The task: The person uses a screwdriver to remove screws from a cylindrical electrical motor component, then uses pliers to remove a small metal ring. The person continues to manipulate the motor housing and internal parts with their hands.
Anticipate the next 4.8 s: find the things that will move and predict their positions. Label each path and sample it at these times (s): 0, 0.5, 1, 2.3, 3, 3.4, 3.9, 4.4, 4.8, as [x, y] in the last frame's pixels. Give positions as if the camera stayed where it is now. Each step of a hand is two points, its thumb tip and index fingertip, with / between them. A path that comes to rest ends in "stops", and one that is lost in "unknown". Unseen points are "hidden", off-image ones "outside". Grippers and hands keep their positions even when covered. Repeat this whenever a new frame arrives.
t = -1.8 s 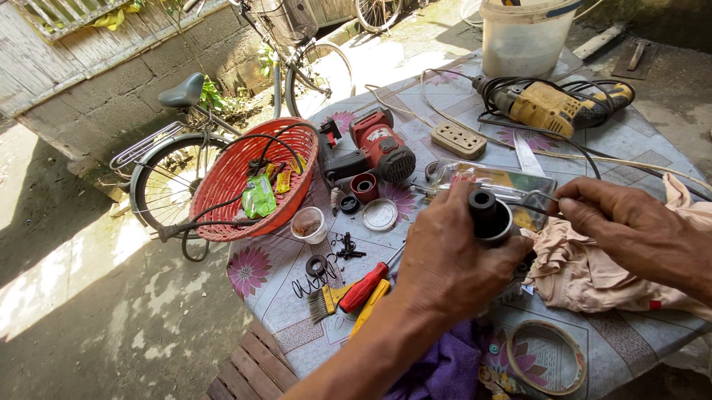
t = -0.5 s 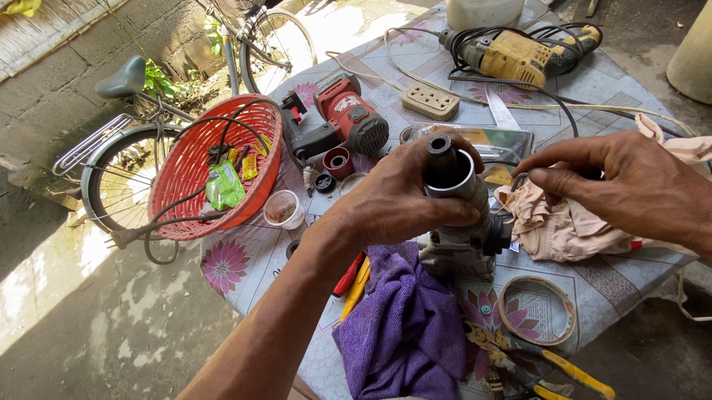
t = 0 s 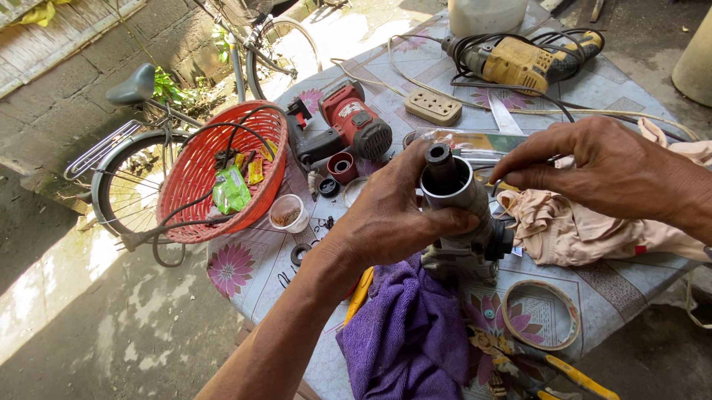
grey cylindrical metal motor housing: [458, 218] [454, 211] [455, 210] [453, 207] stops
silver L-shaped hex key: [489, 184] hidden hidden [510, 173] [508, 172] [511, 173] [493, 159] [485, 185] [493, 187]
left hand: [471, 225]/[460, 165] [469, 222]/[458, 152] [469, 219]/[456, 154] [469, 219]/[450, 163] [468, 218]/[450, 162] [467, 220]/[450, 155] stops
right hand: [507, 186]/[501, 178] [490, 191]/[469, 182] [505, 197]/[497, 192] [509, 205]/[495, 198] [496, 201]/[484, 198] [496, 194]/[486, 197] [510, 163]/[510, 172] [489, 188]/[480, 200] [490, 187]/[471, 194]

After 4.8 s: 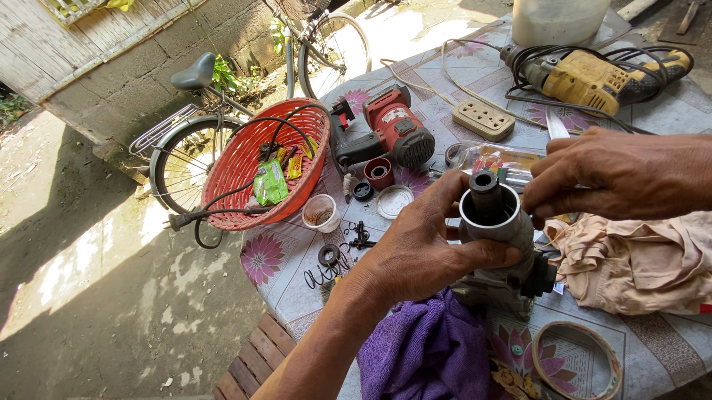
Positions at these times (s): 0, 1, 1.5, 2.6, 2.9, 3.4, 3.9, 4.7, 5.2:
grey cylindrical metal motor housing: [500, 241] [508, 229] [519, 219] [526, 241] stops
silver L-shaped hex key: [544, 222] [576, 237] [593, 203] [568, 238] hidden hidden hidden [576, 234] [561, 295]
left hand: [514, 260]/[502, 185] [525, 244]/[510, 178] [570, 223]/[533, 166] [554, 262]/[542, 191] [558, 264]/[538, 180] [555, 261]/[534, 172] [555, 263]/[544, 193] [550, 260]/[538, 186] [554, 262]/[537, 184]
right hand: [542, 222]/[518, 224] [550, 226]/[547, 210] [612, 234]/[604, 216] [578, 243]/[541, 228] [591, 244]/[545, 228] [580, 238]/[537, 225] [570, 234]/[547, 219] [623, 242]/[572, 223] [551, 255]/[565, 266]

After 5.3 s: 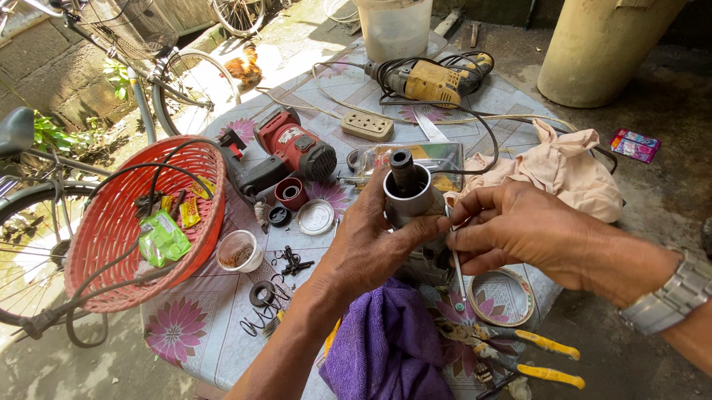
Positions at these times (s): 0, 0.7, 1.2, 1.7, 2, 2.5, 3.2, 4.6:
silver L-shaped hex key: [456, 256] [470, 199] [456, 190] [474, 229] [452, 254] [475, 202] [456, 195] [473, 207]
right hand: [448, 238]/[450, 230] [486, 209]/[475, 200] [471, 188]/[455, 190] [478, 236]/[474, 219] [439, 238]/[443, 233] [489, 215]/[482, 201] [473, 198]/[455, 191] [485, 219]/[478, 206]

